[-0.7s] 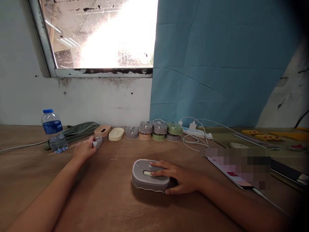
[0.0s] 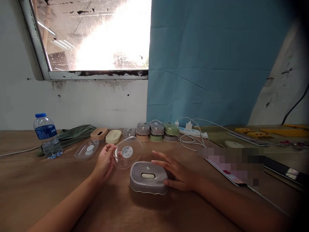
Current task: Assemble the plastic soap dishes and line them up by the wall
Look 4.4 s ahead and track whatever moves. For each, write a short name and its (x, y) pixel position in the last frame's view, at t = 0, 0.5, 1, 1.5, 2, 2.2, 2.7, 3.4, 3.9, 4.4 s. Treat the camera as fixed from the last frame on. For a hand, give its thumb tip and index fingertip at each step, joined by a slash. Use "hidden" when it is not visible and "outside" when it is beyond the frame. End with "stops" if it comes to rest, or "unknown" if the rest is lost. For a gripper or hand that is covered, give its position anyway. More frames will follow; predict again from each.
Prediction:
gray slotted soap dish insert: (148, 178) (148, 179) (148, 178) (149, 179) (149, 179) (149, 178) (144, 174) (145, 183) (118, 170) (123, 126)
clear lid with round sticker: (127, 153) (144, 169) (147, 171) (148, 171) (148, 171) (148, 171) (143, 167) (145, 175) (118, 163) (123, 122)
left hand: (116, 145)/(113, 146) (130, 156)/(131, 156) (135, 171)/(136, 161) (134, 170)/(137, 161) (135, 181)/(139, 160) (135, 188)/(140, 160) (131, 186)/(135, 158) (124, 170)/(127, 154) (107, 149)/(105, 146) (109, 150)/(108, 148)
right hand: (164, 183)/(152, 163) (164, 187)/(152, 164) (164, 188)/(156, 170) (167, 191)/(157, 171) (167, 192)/(158, 172) (167, 193)/(158, 173) (165, 183)/(152, 166) (163, 202)/(145, 184) (120, 188)/(114, 166) (119, 136)/(118, 125)

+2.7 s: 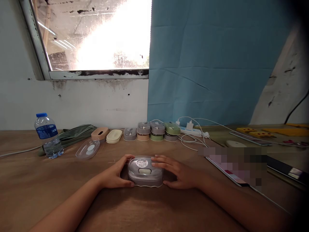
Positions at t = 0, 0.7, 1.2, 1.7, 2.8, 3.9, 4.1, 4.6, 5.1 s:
cream soap dish base: (145, 171) (146, 178) hidden hidden hidden hidden hidden hidden hidden
gray slotted soap dish insert: (145, 174) (146, 183) (119, 169) (124, 125) (130, 129) stops
clear lid with round sticker: (144, 167) (146, 174) (119, 162) (124, 121) (130, 126) stops
cream soap dish base: (114, 135) (114, 135) (114, 135) (114, 135) (114, 138) (155, 172) (155, 172) (154, 171) (155, 178)
peach slotted soap dish insert: (100, 134) (100, 134) (100, 134) (100, 134) (100, 134) (104, 132) (105, 132) (144, 149) (151, 166)
left hand: (133, 186)/(136, 158) (125, 170)/(128, 154) (108, 148)/(106, 146) (110, 150)/(109, 148) (98, 147)/(97, 144) unknown
right hand: (166, 183)/(153, 166) (164, 201)/(146, 184) (121, 188)/(115, 165) (120, 135)/(118, 125) (121, 145)/(120, 143) (176, 168)/(168, 173) (176, 169)/(166, 172) (179, 165)/(166, 154) (176, 174)/(162, 167)

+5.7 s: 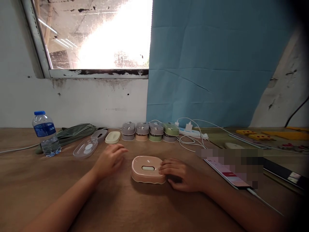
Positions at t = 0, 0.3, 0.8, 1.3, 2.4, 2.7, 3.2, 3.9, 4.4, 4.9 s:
cream soap dish base: (148, 169) (148, 169) (148, 169) (148, 169) (150, 167) (152, 171) (155, 172) hidden hidden hidden
peach slotted soap dish insert: (148, 171) (148, 171) (148, 171) (148, 172) (150, 169) (152, 173) (155, 174) (163, 156) (161, 171) (119, 160)
clear lid with round sticker: (85, 148) (85, 146) (94, 135) (147, 164) (150, 163) (153, 167) (156, 168) (164, 150) (155, 161) (119, 155)
cream soap dish base: (113, 137) (113, 137) (113, 137) (113, 137) (113, 137) (113, 137) (113, 138) (166, 180) (171, 186) (168, 178)
left hand: (123, 157)/(129, 152) (90, 151)/(92, 151) (97, 137)/(92, 128) (134, 156)/(133, 153) (137, 172)/(137, 155) (137, 172)/(139, 156) (115, 149)/(114, 142) (152, 189)/(162, 166) (155, 176)/(163, 163) (106, 157)/(118, 158)
right hand: (171, 179)/(159, 175) (171, 178)/(159, 174) (172, 182)/(159, 172) (165, 178)/(156, 163) (165, 175)/(157, 160) (166, 186)/(155, 164) (171, 194)/(159, 165) (168, 168)/(166, 148) (167, 184)/(161, 152) (167, 186)/(160, 176)

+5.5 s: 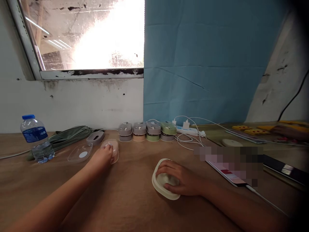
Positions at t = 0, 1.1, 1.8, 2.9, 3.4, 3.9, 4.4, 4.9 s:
peach slotted soap dish insert: (112, 153) (112, 135) (111, 137) stops
clear lid with round sticker: (111, 148) (112, 132) stops
cream soap dish base: (166, 179) (166, 177) (165, 175) (148, 173) (147, 172) (147, 171) (146, 188) (147, 173)
gray slotted soap dish insert: (95, 137) (95, 137) (97, 134) (148, 174) stops
clear lid with round sticker: (81, 153) (81, 153) (81, 153) (81, 153) (81, 153) (108, 145) (146, 177) (149, 166)
left hand: (111, 157)/(112, 149) (115, 138)/(117, 132) (99, 138)/(97, 137) (130, 181)/(137, 177) (111, 159)/(117, 150) (103, 143)/(102, 146) (130, 161)/(134, 164) (124, 158)/(123, 149)
right hand: (166, 186)/(157, 176) (166, 184)/(157, 180) (167, 195)/(164, 188) (169, 178)/(159, 161) (167, 189)/(153, 170) (169, 190)/(155, 163) (166, 190)/(157, 170) (164, 183)/(158, 159)

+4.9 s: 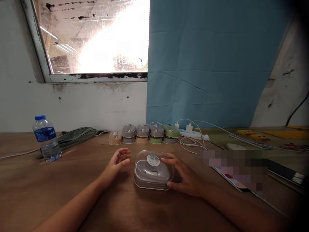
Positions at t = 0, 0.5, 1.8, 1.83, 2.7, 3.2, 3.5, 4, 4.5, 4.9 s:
cream soap dish base: (152, 174) (150, 174) (151, 182) (151, 182) (152, 187) (150, 187) (150, 187) (142, 171) hidden hidden
gray slotted soap dish insert: (152, 177) (150, 177) (152, 186) (152, 186) (153, 190) (151, 190) (151, 190) (143, 175) (113, 128) (116, 130)
clear lid with round sticker: (154, 167) (150, 170) (151, 179) (151, 179) (152, 183) (151, 182) (151, 182) (143, 168) (113, 125) (117, 127)
left hand: (129, 159)/(128, 150) (137, 190)/(140, 163) (136, 203)/(142, 170) (136, 203)/(142, 170) (136, 214)/(148, 170) (136, 200)/(143, 169) (134, 203)/(141, 171) (128, 191)/(132, 160) (119, 132)/(106, 127) (121, 135)/(109, 128)
right hand: (168, 184)/(162, 161) (169, 190)/(157, 164) (173, 201)/(157, 173) (173, 201)/(158, 173) (175, 207)/(162, 179) (174, 207)/(160, 177) (174, 207)/(159, 179) (168, 190)/(162, 154) (167, 188)/(158, 171) (167, 187)/(158, 171)

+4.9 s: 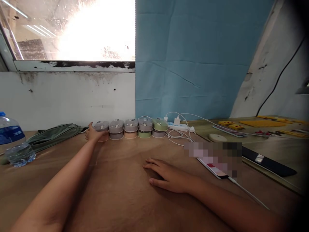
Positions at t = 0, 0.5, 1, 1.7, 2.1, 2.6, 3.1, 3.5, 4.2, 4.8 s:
left hand: (107, 131)/(93, 125) (128, 172)/(124, 177) (125, 172)/(121, 176) (125, 172)/(119, 176) (125, 172)/(119, 176) (125, 172)/(119, 177) (124, 172)/(120, 177) (125, 173)/(120, 176) (125, 172)/(120, 177) (122, 163)/(119, 164)
right hand: (152, 184)/(143, 167) (144, 168)/(148, 172) (138, 163)/(142, 168) stops

